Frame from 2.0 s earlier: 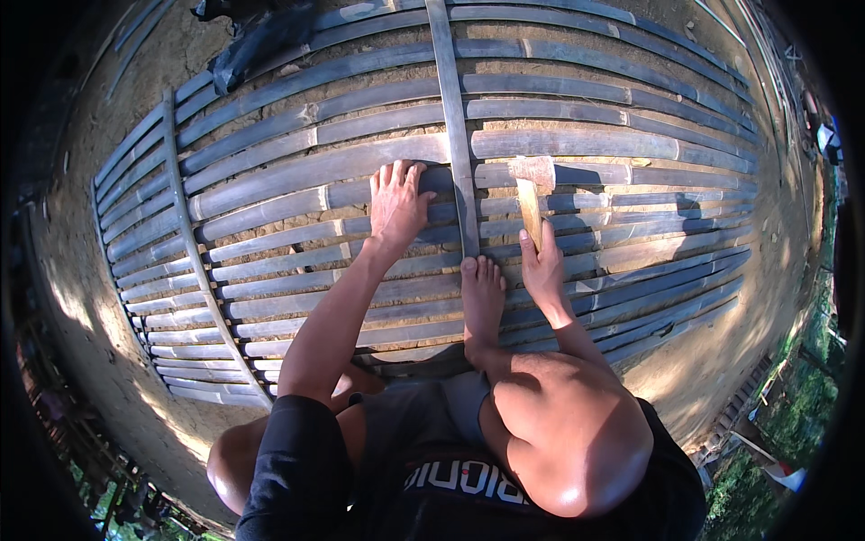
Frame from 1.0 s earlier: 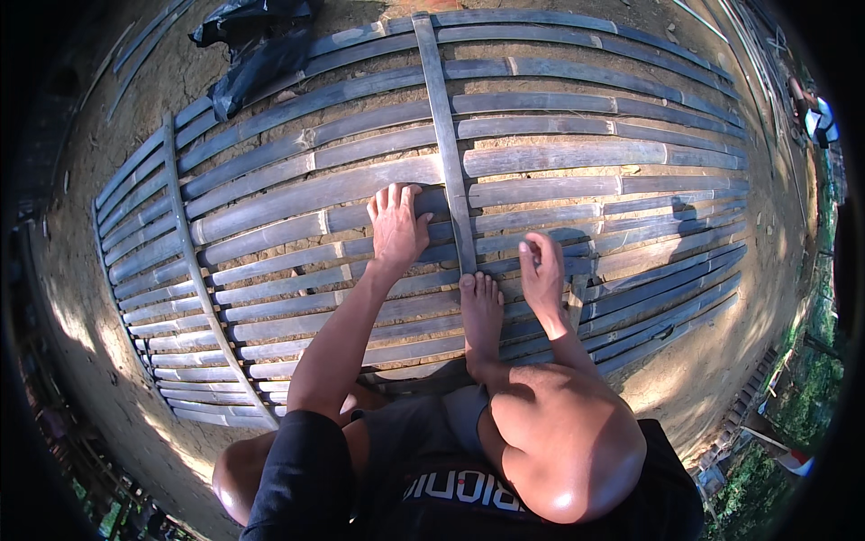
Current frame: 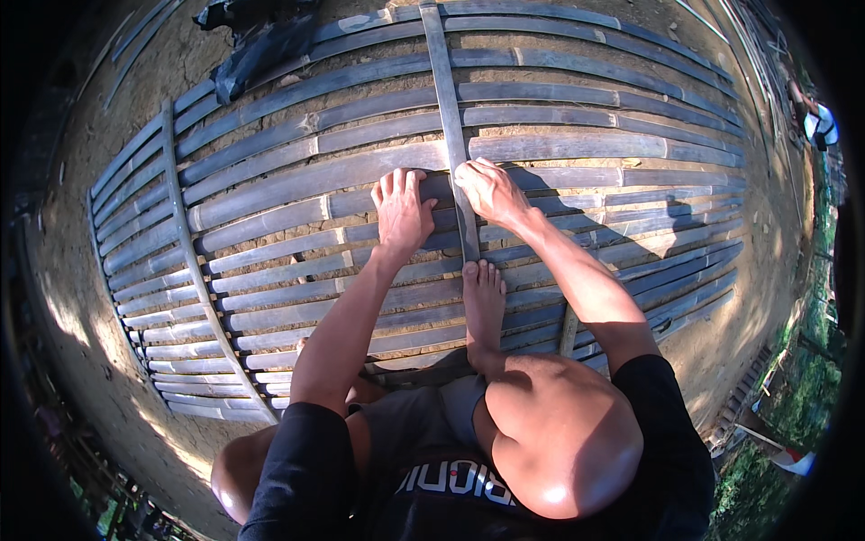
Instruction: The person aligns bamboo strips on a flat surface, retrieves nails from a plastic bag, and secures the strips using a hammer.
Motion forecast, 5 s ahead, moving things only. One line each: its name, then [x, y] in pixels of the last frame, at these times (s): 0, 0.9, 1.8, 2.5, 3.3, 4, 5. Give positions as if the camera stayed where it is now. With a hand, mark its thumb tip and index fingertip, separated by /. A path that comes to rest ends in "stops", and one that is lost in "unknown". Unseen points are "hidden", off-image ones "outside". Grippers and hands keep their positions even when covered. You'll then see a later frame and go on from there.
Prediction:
left hand: [430, 203]/[423, 175] [431, 202]/[424, 174] [434, 185]/[431, 174] [463, 204]/[469, 197] [281, 24]/[281, 23] [291, 40]/[284, 40] [302, 51]/[299, 62]
right hand: [462, 183]/[462, 178] [465, 185]/[465, 184] [480, 182]/[475, 185] [487, 218]/[483, 220] [447, 308]/[449, 305] [448, 310]/[451, 308] [434, 305]/[439, 299]

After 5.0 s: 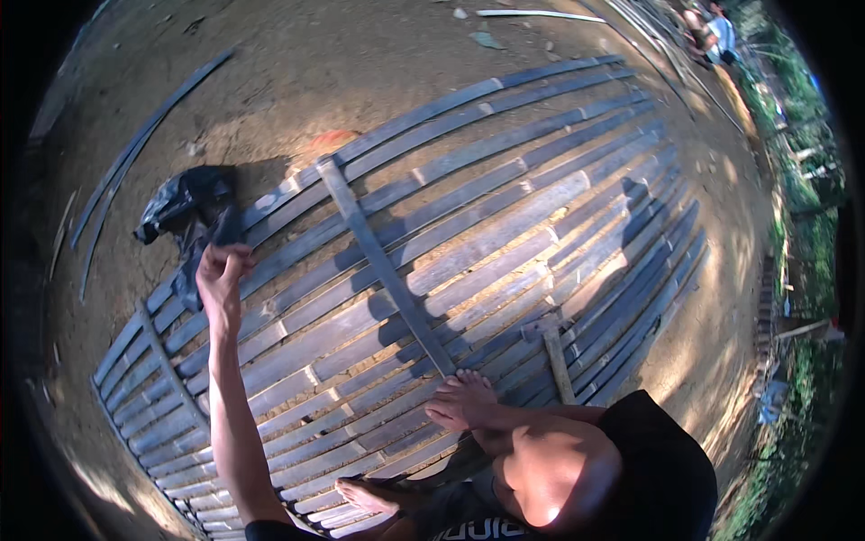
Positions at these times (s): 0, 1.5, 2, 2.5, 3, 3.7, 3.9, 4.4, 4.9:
wooden-handled hammer: [554, 352] [551, 327] [482, 332] [440, 324] [448, 326] [433, 328] [447, 313] [463, 302] [450, 319]
left hand: [232, 247]/[234, 257] [398, 310]/[395, 310] [398, 308]/[395, 306] [402, 307]/[398, 304] [403, 309]/[402, 305] [404, 311]/[402, 307] [406, 311]/[403, 307] [390, 330]/[375, 308] [393, 330]/[376, 310]
right hand: [430, 411]/[432, 404] [546, 360]/[554, 350] [494, 363]/[498, 347] [464, 352]/[461, 336] [456, 351]/[455, 332] [456, 353]/[456, 337] [463, 344]/[463, 334] [473, 332]/[480, 332] [463, 350]/[468, 352]

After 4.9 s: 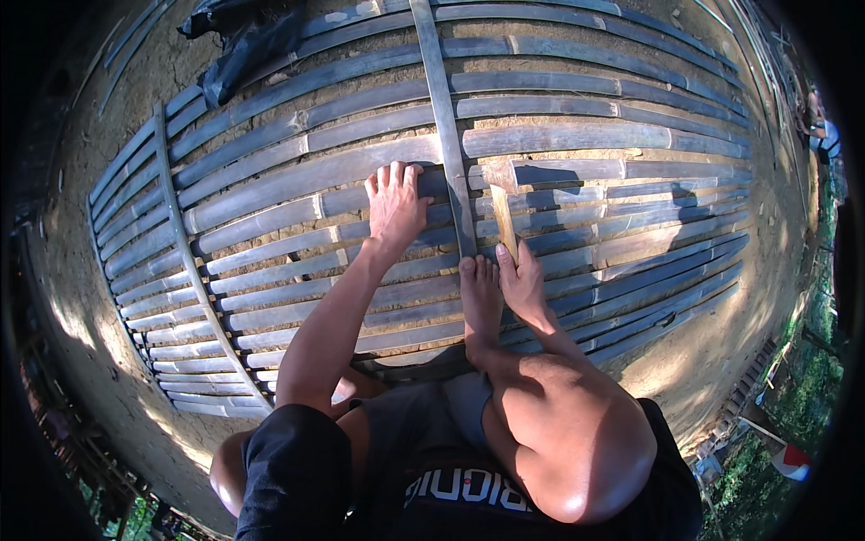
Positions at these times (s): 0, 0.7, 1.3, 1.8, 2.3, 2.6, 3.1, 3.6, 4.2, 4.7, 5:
wooden-handled hammer: [501, 203] [492, 207] [528, 224] [484, 201] [489, 198] [483, 205] [487, 194] [593, 218] [491, 196] [558, 267] [564, 273]
left hand: [428, 198]/[419, 169] [429, 197]/[420, 171] [430, 197]/[421, 170] [431, 196]/[422, 169] [430, 197]/[422, 170] [429, 200]/[421, 169] [430, 211]/[421, 174] [430, 218]/[421, 180] [426, 224]/[417, 186] [414, 200]/[408, 168] [408, 198]/[403, 169]
right hand: [500, 244]/[501, 251] [497, 241]/[503, 236] [505, 251]/[507, 230] [504, 238]/[509, 227] [497, 246]/[502, 236] [496, 237]/[505, 233] [499, 242]/[504, 238] [544, 255]/[535, 235] [500, 235]/[507, 234] [543, 289]/[544, 299] [547, 296]/[547, 305]

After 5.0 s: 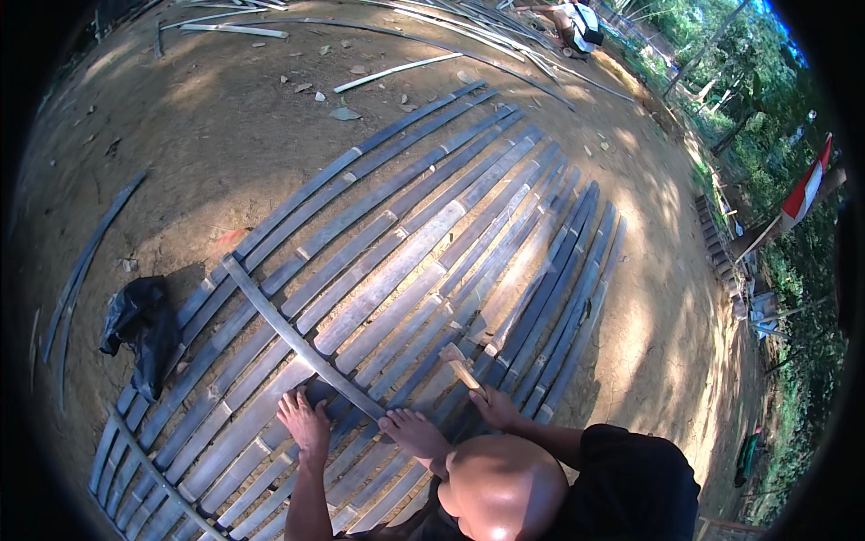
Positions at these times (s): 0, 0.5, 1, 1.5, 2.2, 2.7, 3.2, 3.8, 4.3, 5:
left hand: [321, 405]/[302, 388] [322, 403]/[305, 387] [298, 399]/[285, 383] [331, 396]/[288, 376] unknown
right hand: [470, 393]/[480, 397] [483, 384]/[493, 370] [431, 366]/[437, 349] [290, 239]/[294, 250] [390, 409]/[389, 396] [384, 437]/[374, 425] [346, 342]/[331, 319] [346, 339]/[328, 322] [341, 346]/[325, 326] [340, 349]/[323, 326]

